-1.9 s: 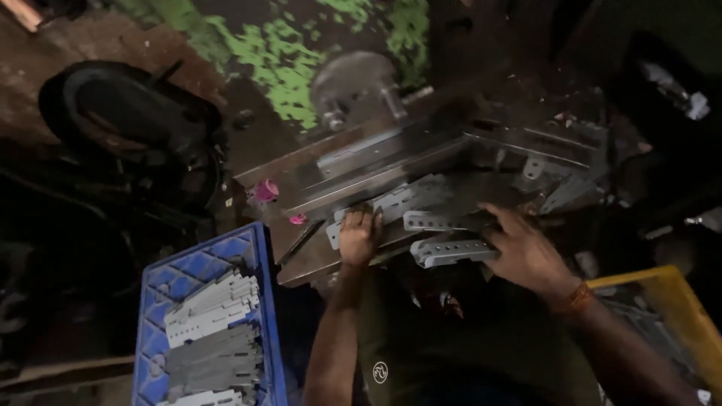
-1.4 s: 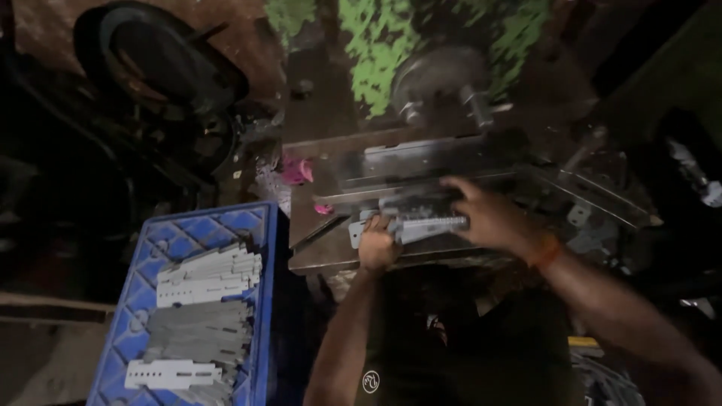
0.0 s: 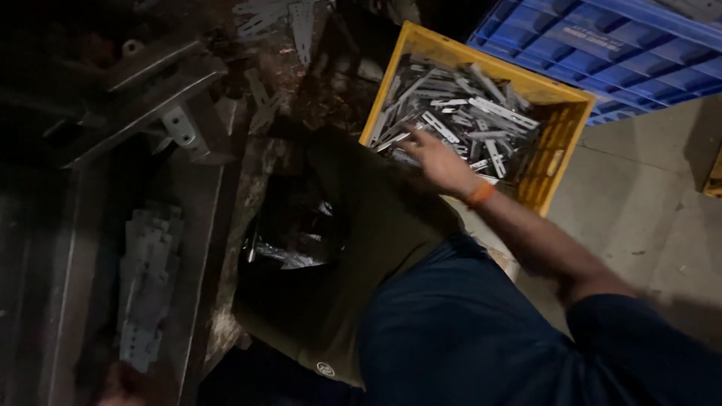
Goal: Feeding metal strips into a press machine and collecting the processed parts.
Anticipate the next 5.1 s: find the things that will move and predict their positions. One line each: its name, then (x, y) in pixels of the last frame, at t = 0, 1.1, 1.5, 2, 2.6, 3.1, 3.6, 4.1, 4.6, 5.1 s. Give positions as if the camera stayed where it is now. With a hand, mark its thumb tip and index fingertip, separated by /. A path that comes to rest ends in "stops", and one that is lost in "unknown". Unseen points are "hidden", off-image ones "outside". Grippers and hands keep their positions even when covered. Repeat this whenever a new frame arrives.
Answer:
perforated metal strip: hidden (25, 276) (25, 276) (25, 276) (298, 149) (367, 189) (258, 183) (121, 298) (200, 185) (330, 153)
perforated metal strip: hidden hidden hidden (166, 289) (43, 252) (51, 250) (51, 250) (51, 250) (212, 154) (350, 128)
perforated metal strip: hidden hidden hidden hidden hidden hidden hidden (164, 296) (47, 300) (20, 278)
left hand: (131, 367)/(120, 383) (170, 307)/(139, 293) (132, 319)/(132, 312) (155, 345)/(139, 331) (37, 324)/(21, 311) (153, 308)/(155, 306) (131, 325)/(137, 324) (152, 332)/(149, 325) (61, 360)/(24, 347) (88, 315)/(53, 305)
right hand: (404, 171)/(397, 142) (325, 223)/(312, 201) (291, 226)/(272, 207) (63, 339)/(19, 330) (291, 181)/(297, 190) (345, 162)/(336, 177) (239, 230)/(232, 200) (64, 332)/(35, 338) (173, 245)/(161, 221) (323, 168)/(321, 159)

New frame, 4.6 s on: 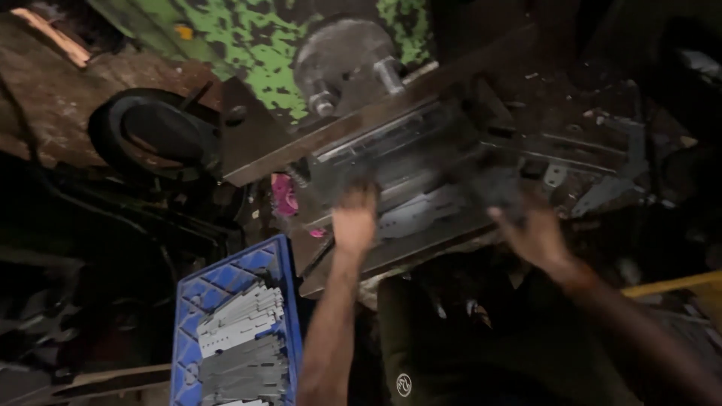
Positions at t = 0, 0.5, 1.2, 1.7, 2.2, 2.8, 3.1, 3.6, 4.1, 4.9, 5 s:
perforated metal strip: (502, 197) (580, 262) (521, 199) (380, 194) (536, 207) (584, 268) (589, 225) (436, 203) (401, 208) (553, 265) (547, 265)
perforated metal strip: (513, 189) (608, 263) hidden hidden hidden hidden hidden hidden hidden hidden hidden
perforated metal strip: (378, 175) (374, 156) (374, 156) (374, 156) (582, 193) hidden hidden hidden hidden hidden hidden
perforated metal strip: hidden hidden hidden (387, 224) (373, 168) (374, 151) (374, 151) (374, 151) (383, 182) (554, 234) (543, 234)
perforated metal strip: hidden hidden hidden hidden hidden hidden hidden hidden (389, 226) (375, 148) (375, 148)
left hand: (368, 204)/(370, 183) (410, 198)/(405, 179) (386, 222)/(384, 226) (393, 240)/(396, 228) (368, 196)/(369, 174) (391, 221)/(390, 212) (384, 214)/(385, 218) (383, 233)/(382, 237) (381, 242)/(384, 237) (413, 211)/(403, 208) (418, 219)/(405, 211)
right hand: (493, 209)/(501, 193) (595, 262)/(587, 257) (510, 217)/(522, 204) (392, 189)/(380, 175) (524, 233)/(533, 220) (614, 261)/(585, 248) (553, 245)/(566, 242) (450, 195)/(444, 174) (421, 201)/(413, 184) (589, 257)/(584, 230) (576, 254)/(568, 228)

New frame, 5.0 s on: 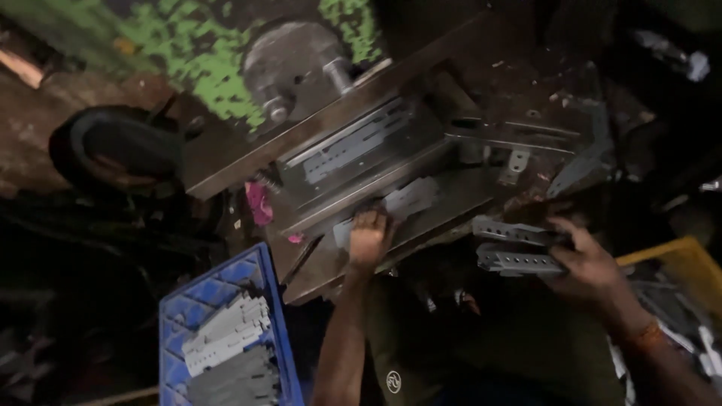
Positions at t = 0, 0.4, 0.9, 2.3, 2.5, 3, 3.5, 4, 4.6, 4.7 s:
perforated metal strip: (526, 262) (479, 250) (369, 195) hidden hidden hidden hidden hidden hidden hidden
perforated metal strip: (519, 232) (457, 221) hidden hidden hidden hidden hidden hidden hidden hidden
perforated metal strip: hidden hidden hidden hidden hidden (371, 135) (378, 134) (345, 149) stops
left hand: (397, 221)/(384, 214) (389, 221)/(378, 212) (383, 219)/(380, 219) (320, 232)/(307, 224) (342, 237)/(328, 245) (349, 159)/(351, 134) (365, 161)/(370, 147) (353, 214)/(358, 202) (362, 240)/(359, 232) (364, 234)/(366, 240)
right hand: (551, 250)/(543, 225) (497, 256)/(496, 232) (393, 205)/(380, 183) (667, 340)/(682, 311) (576, 281)/(590, 257) (509, 285)/(514, 262) (509, 289)/(514, 267) (495, 273)/(498, 253) (405, 199)/(403, 178) (368, 187)/(366, 162)

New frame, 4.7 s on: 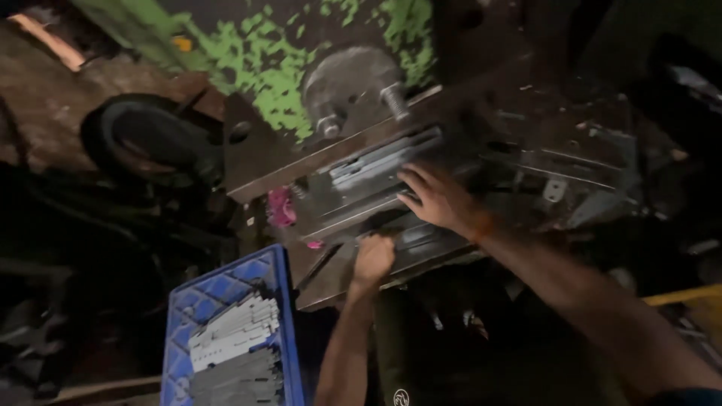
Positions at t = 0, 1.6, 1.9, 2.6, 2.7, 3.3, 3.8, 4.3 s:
perforated metal strip: (381, 161) (465, 237) (399, 231) (433, 231) (523, 232) (541, 302) (530, 222) (374, 211)
perforated metal strip: hidden hidden (367, 166) (451, 218) (558, 232) (564, 304) (549, 224) hidden
perforated metal strip: hidden hidden hidden (377, 226) (373, 187) (375, 171) stops
right hand: (399, 199)/(399, 174) (473, 252)/(479, 243) (422, 212)/(424, 201) (478, 246)/(475, 233) (528, 256)/(527, 255) (558, 293)/(537, 289) (518, 242)/(527, 235) (397, 202)/(388, 188)

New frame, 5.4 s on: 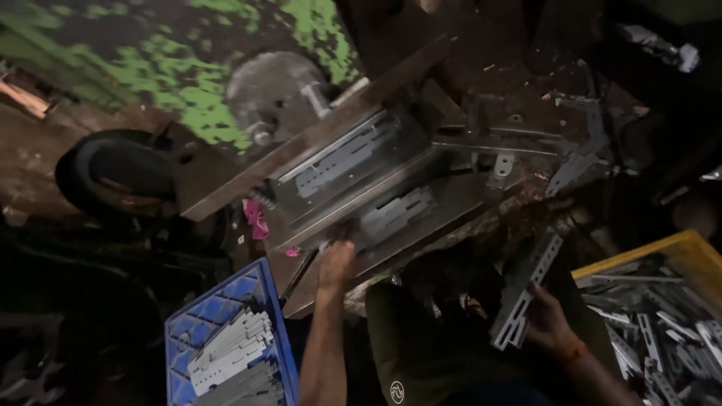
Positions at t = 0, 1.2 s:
perforated metal strip: (521, 291) (354, 230)
perforated metal strip: (342, 164) (350, 204)
left hand: (364, 245)/(356, 225) (365, 258)/(366, 251)
right hand: (527, 284)/(508, 282) (382, 222)/(368, 206)

